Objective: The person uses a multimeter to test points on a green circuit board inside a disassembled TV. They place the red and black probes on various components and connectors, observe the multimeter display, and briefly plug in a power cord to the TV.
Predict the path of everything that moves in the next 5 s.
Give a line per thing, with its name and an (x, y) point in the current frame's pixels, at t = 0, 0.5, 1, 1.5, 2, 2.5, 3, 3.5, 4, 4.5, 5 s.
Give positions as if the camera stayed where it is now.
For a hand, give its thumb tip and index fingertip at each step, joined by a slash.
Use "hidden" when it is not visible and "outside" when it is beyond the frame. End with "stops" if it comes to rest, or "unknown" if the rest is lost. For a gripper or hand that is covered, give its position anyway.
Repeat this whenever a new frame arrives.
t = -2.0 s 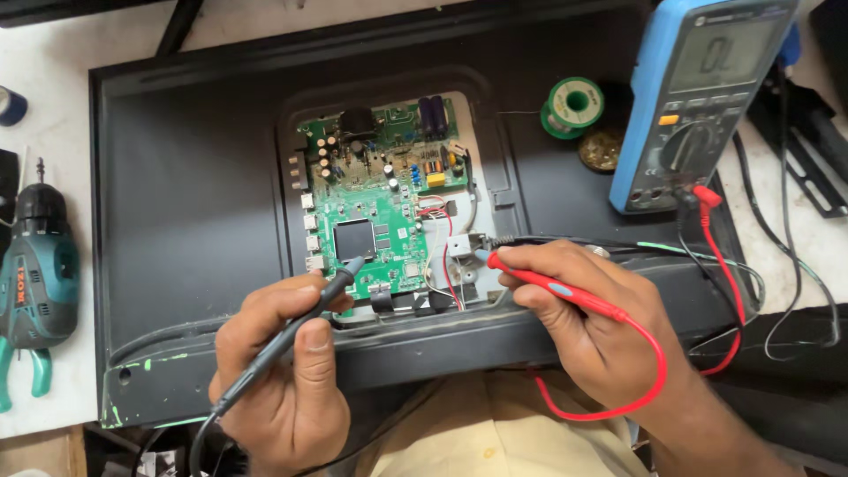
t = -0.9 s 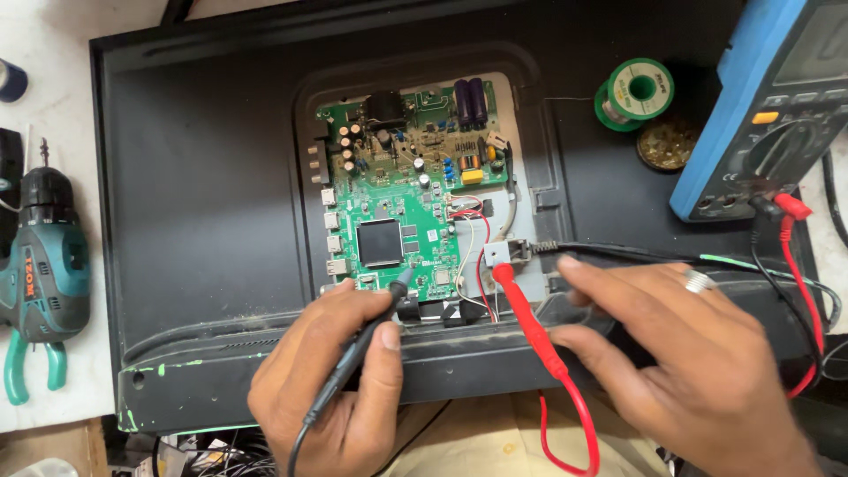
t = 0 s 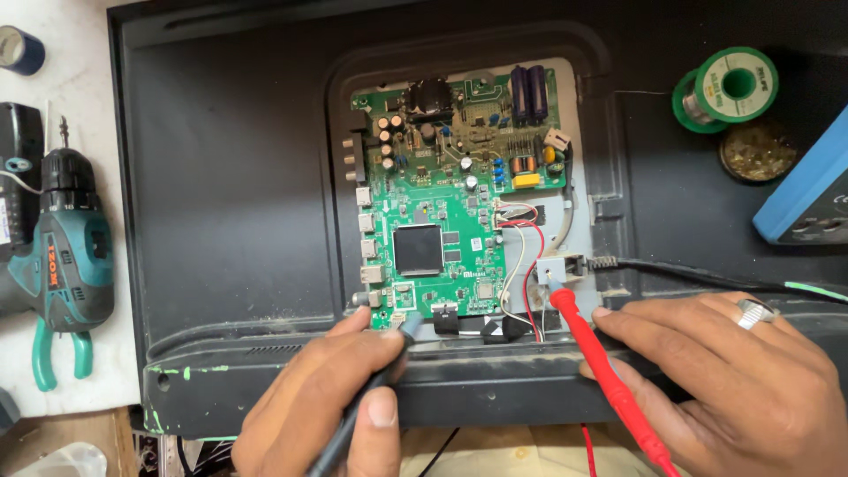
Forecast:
black multimeter probe: (358, 413) (401, 396) (408, 386) (405, 388) stops
left hand: (381, 380)/(385, 336) (434, 355)/(430, 328) (449, 347)/(436, 317) (445, 341)/(435, 314) (445, 343)/(435, 315) (447, 343)/(436, 315) (445, 342)/(435, 315) (446, 339)/(436, 311) (446, 340)/(435, 313) (446, 341)/(435, 313) (440, 344)/(428, 322)
right hand: (613, 364)/(615, 312) (609, 372)/(615, 319) (603, 380)/(613, 329) stops

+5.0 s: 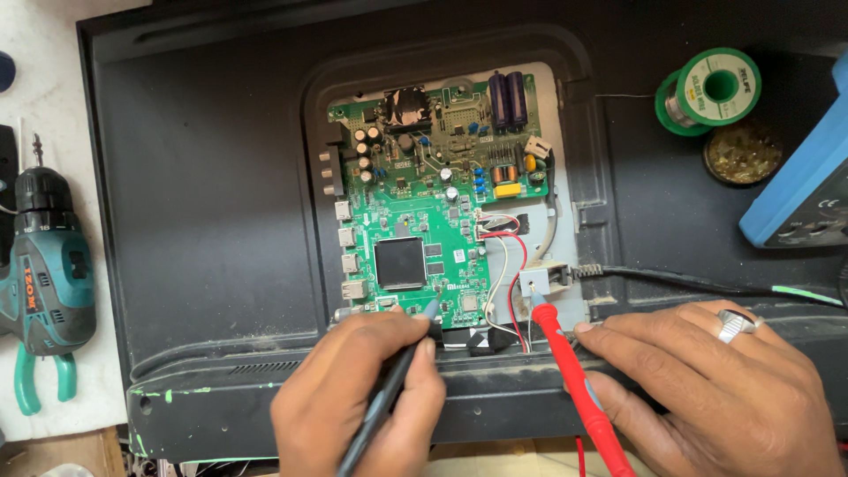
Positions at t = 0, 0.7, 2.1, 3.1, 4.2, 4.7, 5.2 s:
black multimeter probe: (384, 396) (344, 379) (413, 444) (325, 312) stops
left hand: (425, 351)/(413, 328) (398, 327)/(380, 294) (427, 439)/(428, 414) (368, 278)/(362, 257) stops
right hand: (593, 379)/(600, 332) (589, 379)/(599, 335) (595, 472)/(589, 459) outside/(536, 448) stops

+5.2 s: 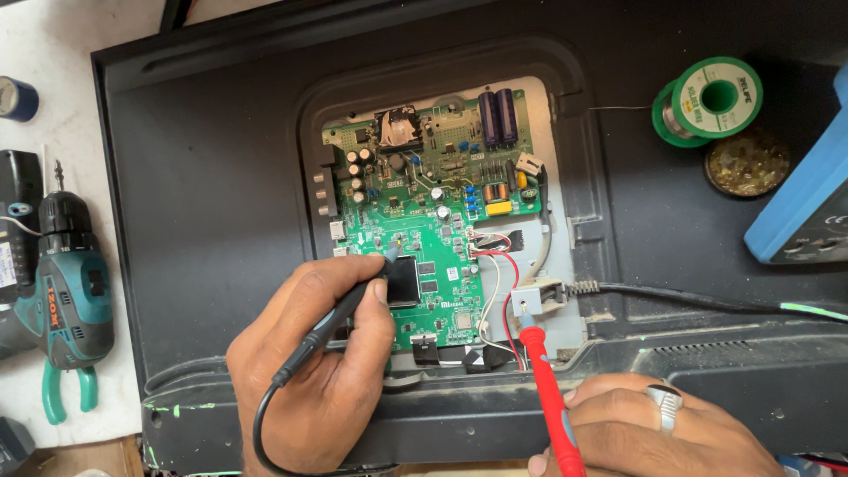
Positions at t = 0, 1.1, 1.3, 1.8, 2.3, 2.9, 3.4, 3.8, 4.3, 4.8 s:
black multimeter probe: (331, 322) (337, 326) (337, 326) (337, 325) (335, 325) (334, 326) (334, 324) (372, 352) (383, 338) (377, 344)
left hand: (377, 288)/(371, 264) (378, 293)/(374, 273) (381, 291)/(378, 270) (381, 291)/(378, 270) (380, 289)/(376, 268) (379, 292)/(376, 271) (381, 291)/(378, 270) (411, 309)/(407, 281) (426, 312)/(424, 281) (422, 321)/(420, 289)

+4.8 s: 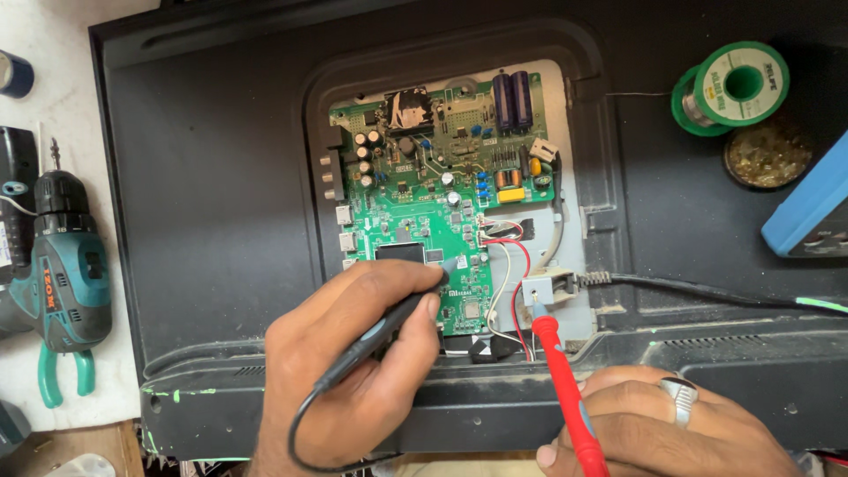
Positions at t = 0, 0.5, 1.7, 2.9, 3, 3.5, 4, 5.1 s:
black multimeter probe: (382, 331) (387, 339) (386, 347) (386, 349) (387, 349) (388, 346) (379, 345) (380, 346)
left hand: (428, 309)/(427, 276) (430, 316)/(433, 285) (431, 323)/(433, 293) stops

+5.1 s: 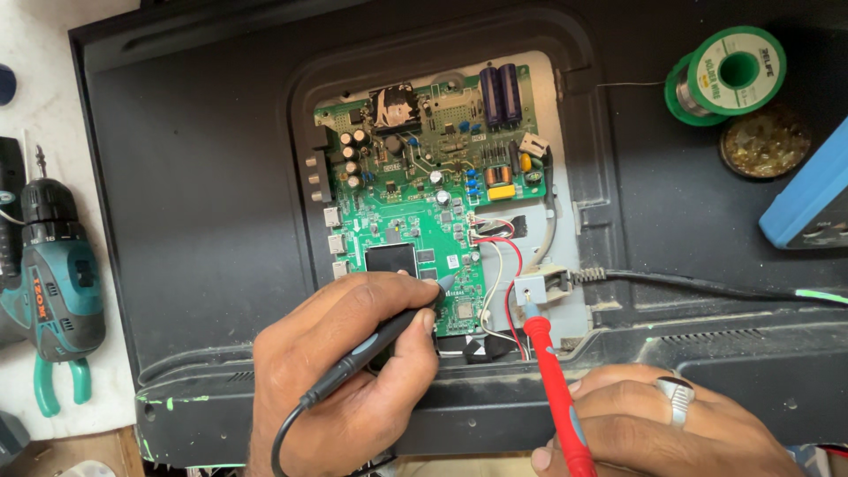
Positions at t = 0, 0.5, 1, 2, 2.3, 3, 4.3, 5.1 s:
black multimeter probe: (372, 346) (352, 354) (354, 343) (356, 347) (357, 347) (352, 352) (364, 344) (364, 346)

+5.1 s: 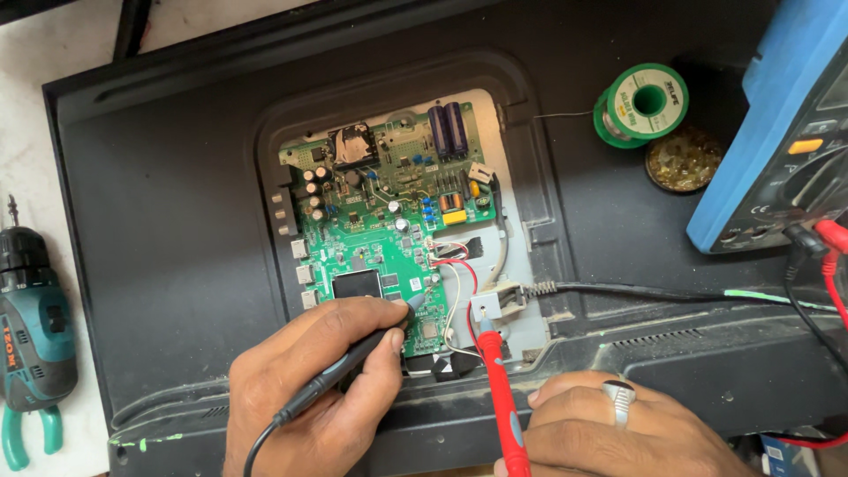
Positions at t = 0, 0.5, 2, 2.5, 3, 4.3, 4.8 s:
black multimeter probe: (342, 367) (342, 368) (348, 374) (371, 366) (373, 369) (328, 381) (331, 377)
left hand: (392, 340)/(396, 311) (392, 342)/(393, 312) (394, 358)/(398, 329) (408, 358)/(410, 324) (410, 359)/(416, 325) (365, 363)/(365, 351) (371, 361)/(373, 345)
right hand: outside/(535, 452) outside/(537, 455) outside/(528, 457) (554, 463)/(529, 433) (563, 468)/(534, 437) outside/(528, 461) outside/(528, 463)

